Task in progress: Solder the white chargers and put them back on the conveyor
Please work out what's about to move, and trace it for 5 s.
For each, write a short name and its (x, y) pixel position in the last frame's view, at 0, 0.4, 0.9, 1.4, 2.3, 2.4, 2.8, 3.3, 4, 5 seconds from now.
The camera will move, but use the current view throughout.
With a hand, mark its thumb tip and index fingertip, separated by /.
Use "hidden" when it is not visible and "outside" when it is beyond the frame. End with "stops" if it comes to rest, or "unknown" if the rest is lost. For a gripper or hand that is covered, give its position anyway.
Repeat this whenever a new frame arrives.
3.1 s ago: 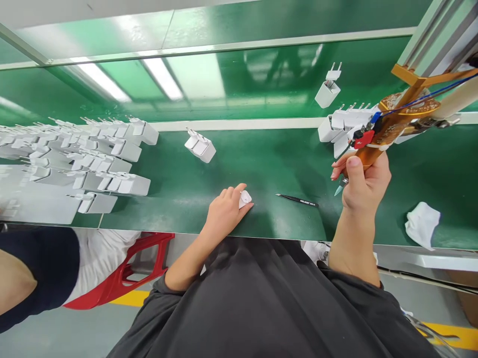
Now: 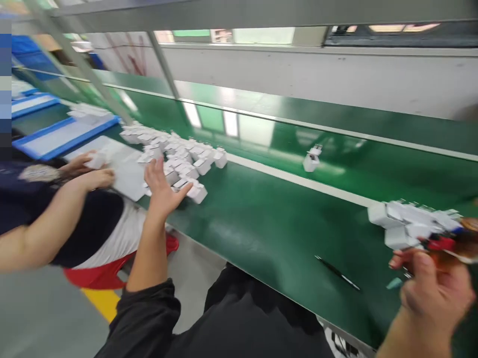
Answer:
gold dispensing tool with teal nozzle: hidden (443, 248) (444, 253) (439, 239) (353, 202) (354, 203) (357, 205) (361, 205) (361, 207) (451, 235)
white charger: (311, 161) (311, 161) (352, 184) (313, 244) (301, 256) (302, 257) (304, 256) (302, 255) (302, 258) (293, 257)
left hand: (197, 186)/(167, 157) (306, 166)/(294, 137) (305, 195)/(303, 163) (283, 247)/(294, 232) (293, 259)/(291, 246) (294, 260)/(292, 247) (295, 262)/(292, 247) (295, 262)/(292, 250) (309, 269)/(301, 249) (290, 263)/(288, 254)

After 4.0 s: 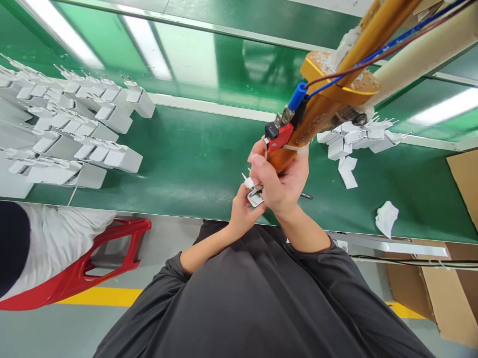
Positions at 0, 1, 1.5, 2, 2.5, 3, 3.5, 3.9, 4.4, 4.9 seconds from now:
gold dispensing tool with teal nozzle: (308, 121) (370, 132) (385, 129) (385, 129) (385, 129) (385, 129) (385, 129) (387, 108) (385, 110) (383, 111)
black tweezers: (305, 196) (305, 196) (294, 189) (278, 199) (277, 202) (285, 196) (289, 190) stops
white charger: (255, 196) (246, 203) (252, 199) (255, 190) (256, 191) (251, 191) (247, 185) (249, 186) (246, 192) (246, 192)
left hand: (269, 202)/(260, 187) (251, 204)/(249, 197) (258, 204)/(254, 195) (259, 197)/(254, 184) (260, 198)/(254, 185) (254, 200)/(251, 185) (254, 188)/(250, 168) (247, 190)/(256, 171) (251, 194)/(251, 185) (252, 195)/(249, 185)
right hand: (254, 159)/(264, 142) (332, 147)/(338, 136) (296, 191)/(299, 182) (279, 206)/(275, 199) (274, 205)/(269, 201) (289, 202)/(283, 197) (330, 178)/(340, 167) (362, 129)/(367, 118) (361, 132)/(356, 128) (361, 133)/(358, 127)

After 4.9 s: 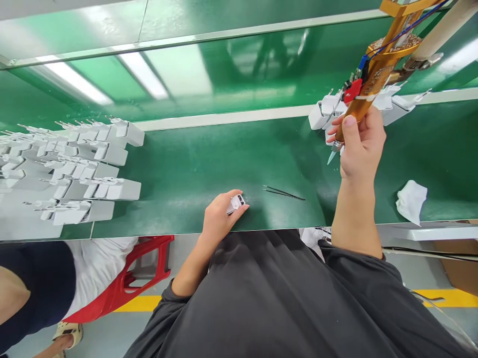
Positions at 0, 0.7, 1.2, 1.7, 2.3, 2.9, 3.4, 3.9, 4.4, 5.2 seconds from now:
gold dispensing tool with teal nozzle: (371, 87) (370, 94) (374, 104) (371, 106) (348, 124) (264, 131) (260, 138) (260, 135) (257, 137) (251, 128)
white charger: (238, 203) (232, 193) (215, 170) (199, 149) stops
white charger: (317, 117) (317, 117) (317, 117) (280, 155) (236, 198) (256, 194) (243, 198) stops
left hand: (245, 205)/(241, 194) (236, 192)/(228, 181) (236, 135)/(199, 95) unknown
right hand: (347, 119)/(346, 111) (347, 124)/(346, 116) (358, 133)/(357, 126) (352, 138)/(351, 131) (324, 155)/(324, 144) (225, 181)/(248, 155) (209, 187)/(238, 158) (223, 178)/(239, 160) (217, 182)/(234, 159) (195, 188)/(219, 156)

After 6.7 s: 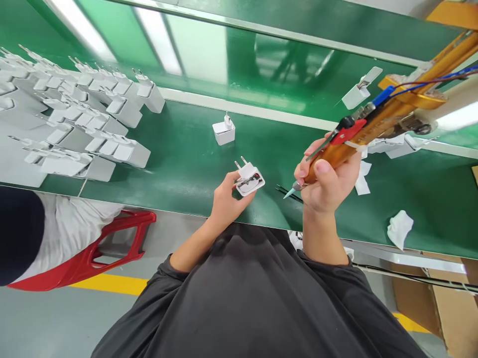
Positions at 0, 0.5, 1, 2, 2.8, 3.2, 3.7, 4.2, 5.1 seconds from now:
gold dispensing tool with teal nozzle: (364, 134) (322, 117) (319, 123) (390, 140) (386, 143) (386, 140) (385, 142) (377, 140) (361, 143)
white charger: (249, 181) (253, 192) (247, 189) (236, 183) (239, 181) (238, 184) (239, 181) (227, 139) (208, 120)
white charger: (356, 95) (356, 95) (356, 95) (356, 95) (356, 95) (356, 95) (356, 95) (356, 95) (263, 28)
left hand: (254, 191)/(246, 177) (269, 198)/(254, 183) unknown
right hand: (315, 162)/(327, 143) (238, 156)/(274, 140) (251, 170)/(273, 135) (342, 152)/(370, 137) (341, 154)/(371, 136) (342, 153)/(367, 138) (341, 153)/(363, 141) (335, 152)/(347, 154) (325, 157)/(335, 154)

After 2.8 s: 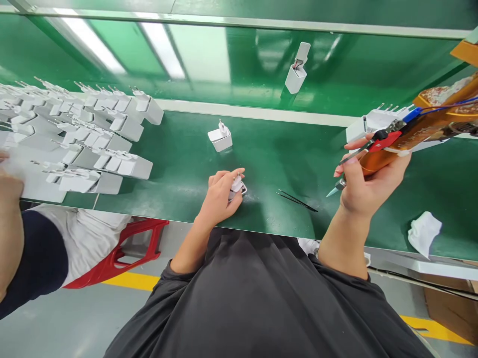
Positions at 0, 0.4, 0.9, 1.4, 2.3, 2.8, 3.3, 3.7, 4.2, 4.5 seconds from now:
gold dispensing tool with teal nozzle: (396, 146) (395, 143) (393, 144) (382, 142) (366, 145) (367, 148) (372, 149) (371, 146) (310, 153) (308, 155)
white charger: (238, 188) (238, 191) (239, 188) (224, 145) (203, 130) stops
white charger: (296, 79) (296, 79) (296, 79) (296, 79) (244, 36) (277, 69) (261, 195) (252, 194) (254, 198) (248, 202)
left hand: (237, 192)/(243, 173) (246, 191)/(243, 182) (244, 190)/(238, 175) (231, 152)/(229, 130) (250, 79)/(226, 25) (263, 102)/(255, 43) (248, 201)/(262, 178) (251, 204)/(257, 189) (258, 207)/(256, 194) (254, 210)/(252, 197)
right hand: (344, 159)/(377, 138) (344, 159)/(372, 141) (342, 158)/(369, 144) (337, 157)/(352, 156) (326, 161)/(338, 157) (330, 160)/(342, 159) (328, 166)/(345, 162) (330, 166)/(339, 155) (243, 201)/(273, 164) (232, 199)/(268, 163)

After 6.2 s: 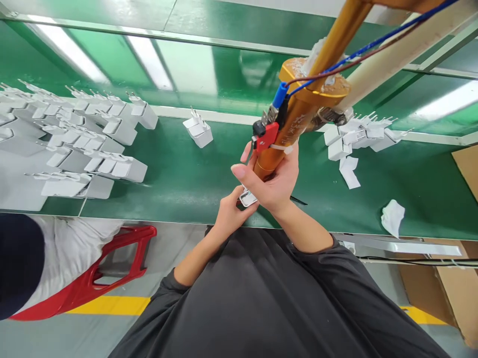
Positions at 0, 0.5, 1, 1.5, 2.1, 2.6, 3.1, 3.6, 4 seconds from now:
gold dispensing tool with teal nozzle: (288, 131) (280, 138) (278, 144) (322, 143) (363, 113) stops
black tweezers: (300, 201) (300, 201) (300, 201) (300, 201) (300, 201) (278, 202) (264, 202) (262, 201) (264, 197)
white charger: (248, 196) (249, 197) (251, 198) (233, 197) (235, 201) (242, 192) (242, 192) (240, 193) (237, 193)
left hand: (256, 203)/(253, 196) (261, 205)/(252, 190) (263, 205)/(253, 191) (238, 203)/(233, 193) (239, 200)/(234, 201) (247, 198)/(240, 189) (246, 197)/(238, 188) stops
right hand: (229, 172)/(259, 144) (235, 168)/(253, 154) (236, 175)/(254, 151) (290, 158)/(299, 144) (304, 195)/(314, 179) (278, 206)/(278, 202) (267, 206)/(265, 204) (270, 206)/(266, 203) (269, 202)/(265, 199)

